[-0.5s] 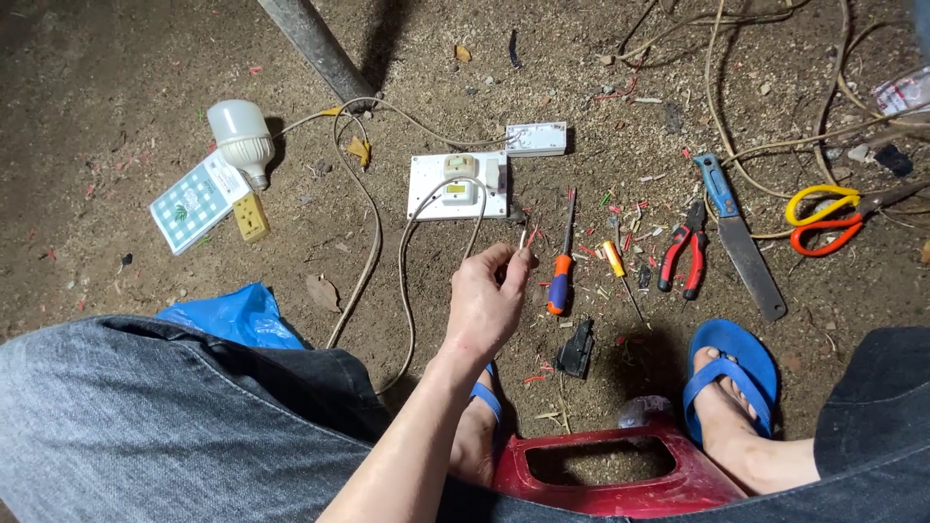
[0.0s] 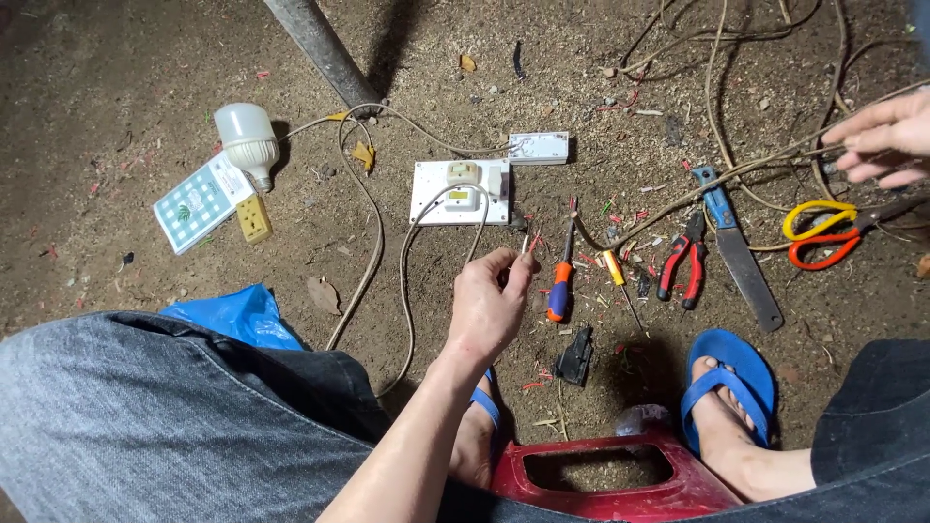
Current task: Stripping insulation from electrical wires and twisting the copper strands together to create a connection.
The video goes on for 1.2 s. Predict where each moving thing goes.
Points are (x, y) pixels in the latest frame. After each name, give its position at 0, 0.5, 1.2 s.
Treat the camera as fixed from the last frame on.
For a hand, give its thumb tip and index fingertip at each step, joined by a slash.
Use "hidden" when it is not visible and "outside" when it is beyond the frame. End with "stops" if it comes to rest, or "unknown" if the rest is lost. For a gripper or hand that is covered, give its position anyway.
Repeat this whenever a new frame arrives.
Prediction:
long tangled brown cable: (777, 154) (787, 156) (809, 161)
left hand: (531, 255)/(542, 272) (527, 254)/(538, 271) (468, 205)/(473, 210)
right hand: (846, 142)/(825, 135) (829, 173)/(805, 177) (870, 146)/(837, 160)

